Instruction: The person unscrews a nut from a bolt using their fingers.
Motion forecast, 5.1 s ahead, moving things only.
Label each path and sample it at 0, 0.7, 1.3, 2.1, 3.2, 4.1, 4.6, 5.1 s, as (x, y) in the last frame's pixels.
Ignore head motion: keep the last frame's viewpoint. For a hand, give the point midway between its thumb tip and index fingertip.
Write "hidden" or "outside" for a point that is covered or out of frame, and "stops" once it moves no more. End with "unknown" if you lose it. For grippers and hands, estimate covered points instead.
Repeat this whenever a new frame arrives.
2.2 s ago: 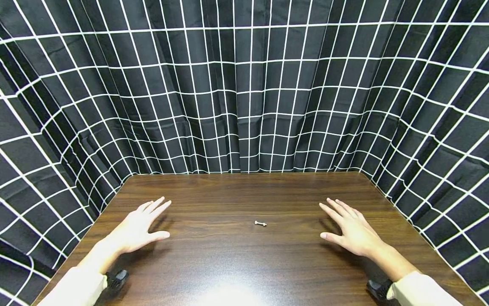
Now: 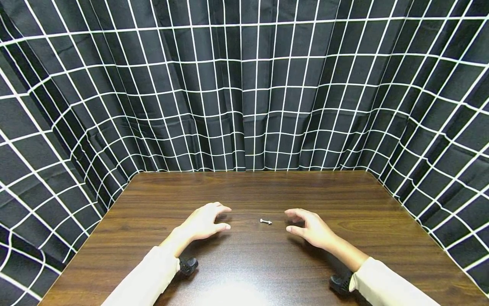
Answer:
small silver bolt: (265, 221) (265, 221) (265, 221) (265, 221) (260, 209) (256, 193) stops
small silver nut: (270, 223) (270, 223) (270, 223) (270, 222) (264, 210) (260, 194) stops
left hand: (235, 219) (247, 218) (260, 221) (265, 221) (260, 209) (256, 192) (254, 193) (258, 195)
right hand: (291, 221) (283, 220) (278, 222) (276, 224) (270, 212) (266, 196) stops

